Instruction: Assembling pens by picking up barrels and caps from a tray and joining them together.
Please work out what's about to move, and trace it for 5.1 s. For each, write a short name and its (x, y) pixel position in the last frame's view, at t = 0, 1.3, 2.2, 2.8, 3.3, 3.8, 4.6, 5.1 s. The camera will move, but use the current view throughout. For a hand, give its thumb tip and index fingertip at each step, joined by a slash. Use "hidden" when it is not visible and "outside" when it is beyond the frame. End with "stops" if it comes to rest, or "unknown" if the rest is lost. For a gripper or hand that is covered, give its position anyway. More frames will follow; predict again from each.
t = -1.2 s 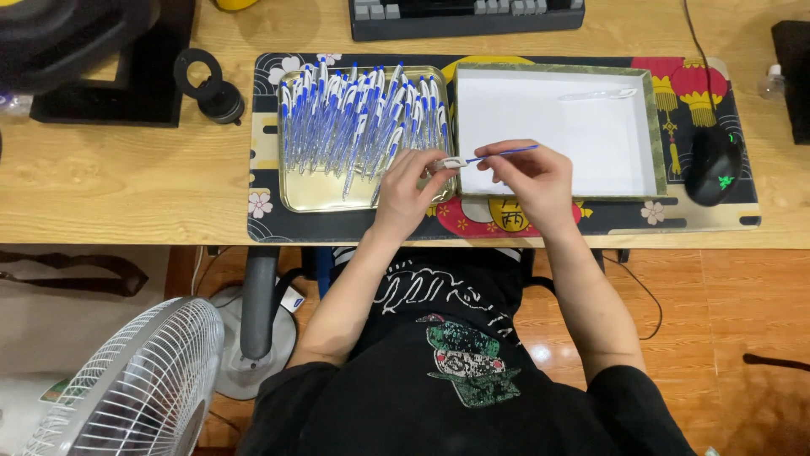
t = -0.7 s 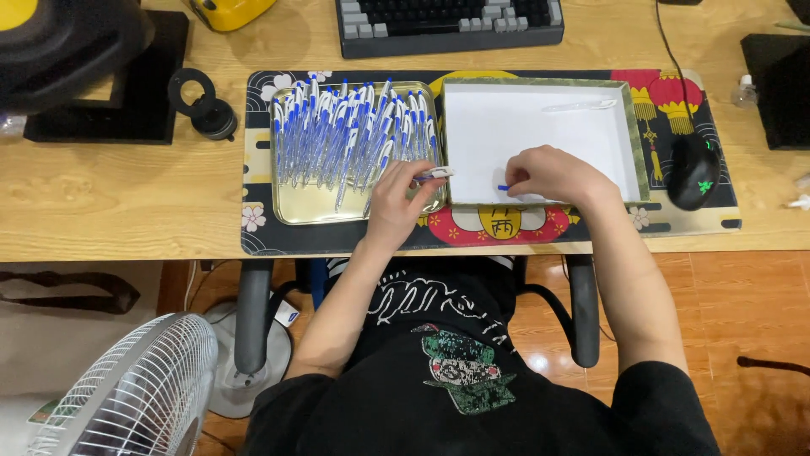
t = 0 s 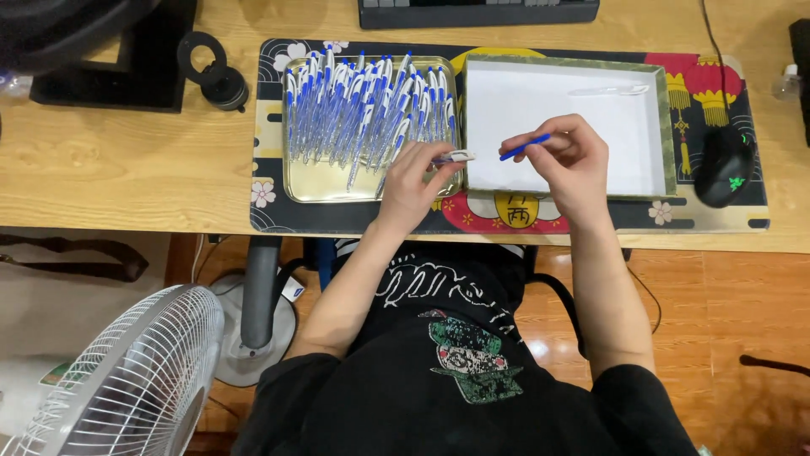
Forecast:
clear pen barrel with white clip: (451, 157) (453, 157) (457, 158) (461, 162) (463, 164) (467, 173) (487, 167) (500, 178)
blue pen insert: (525, 147) (504, 159) (498, 159) (503, 162) (500, 166) (484, 173) (513, 169) (519, 180)
left hand: (461, 165)/(453, 149) (463, 166)/(456, 149) (463, 165)/(458, 152) (467, 170)/(461, 154) (465, 172)/(464, 156) (483, 180)/(482, 148) (499, 176)/(498, 142) (513, 183)/(516, 153)
right hand: (521, 148)/(533, 136) (496, 158)/(488, 153) (495, 161)/(487, 156) (493, 164)/(484, 157) (483, 171)/(479, 158) (497, 177)/(521, 107) (557, 191)/(571, 106) (545, 191)/(571, 103)

